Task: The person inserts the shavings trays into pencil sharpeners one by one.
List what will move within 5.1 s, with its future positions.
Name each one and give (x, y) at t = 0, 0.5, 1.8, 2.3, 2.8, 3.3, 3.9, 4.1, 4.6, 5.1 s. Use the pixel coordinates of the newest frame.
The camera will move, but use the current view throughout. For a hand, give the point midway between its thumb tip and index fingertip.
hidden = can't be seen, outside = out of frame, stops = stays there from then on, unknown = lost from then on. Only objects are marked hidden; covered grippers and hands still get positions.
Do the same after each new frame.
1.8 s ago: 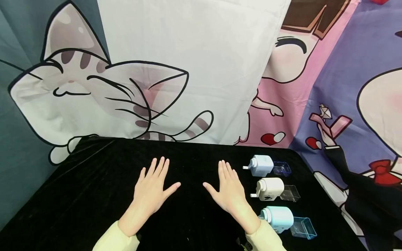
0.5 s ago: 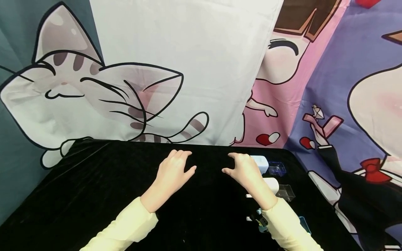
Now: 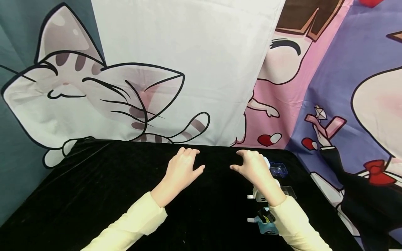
left hand: (200, 159) (211, 157) (223, 157) (236, 155) (244, 159) (249, 161) (258, 163) stops
right hand: (234, 160) (243, 157) (262, 153) (270, 152) (272, 155) (274, 157) (277, 159) (277, 160) (283, 165) (283, 171)

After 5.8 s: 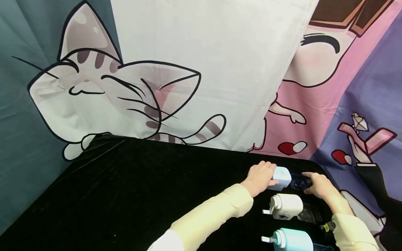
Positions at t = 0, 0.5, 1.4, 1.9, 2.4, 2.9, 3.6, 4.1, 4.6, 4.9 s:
right hand: (306, 184) (306, 185) (306, 185) (306, 186) (303, 186) (298, 185) (296, 185) (294, 186) (289, 185) (288, 186)

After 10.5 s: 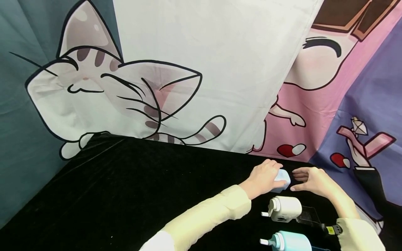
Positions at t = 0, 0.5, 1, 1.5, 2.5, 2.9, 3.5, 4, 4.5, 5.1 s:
left hand: (286, 175) (291, 183) (295, 201) (294, 209) (292, 213) stops
right hand: (293, 182) (298, 184) (300, 190) (302, 198) (310, 220) (312, 221) (312, 221) (311, 220) (310, 220) (304, 219)

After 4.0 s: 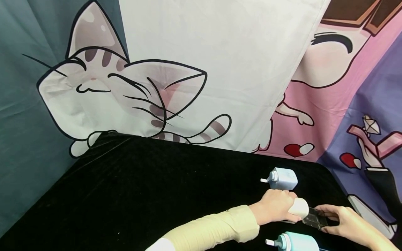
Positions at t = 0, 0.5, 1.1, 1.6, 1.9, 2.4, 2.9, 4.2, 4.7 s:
clear shavings tray: (315, 218) (313, 218) (310, 218) (307, 218) (306, 218) (305, 218) stops
right hand: (319, 222) (317, 222) (312, 221) (309, 219) (308, 218) (305, 218) stops

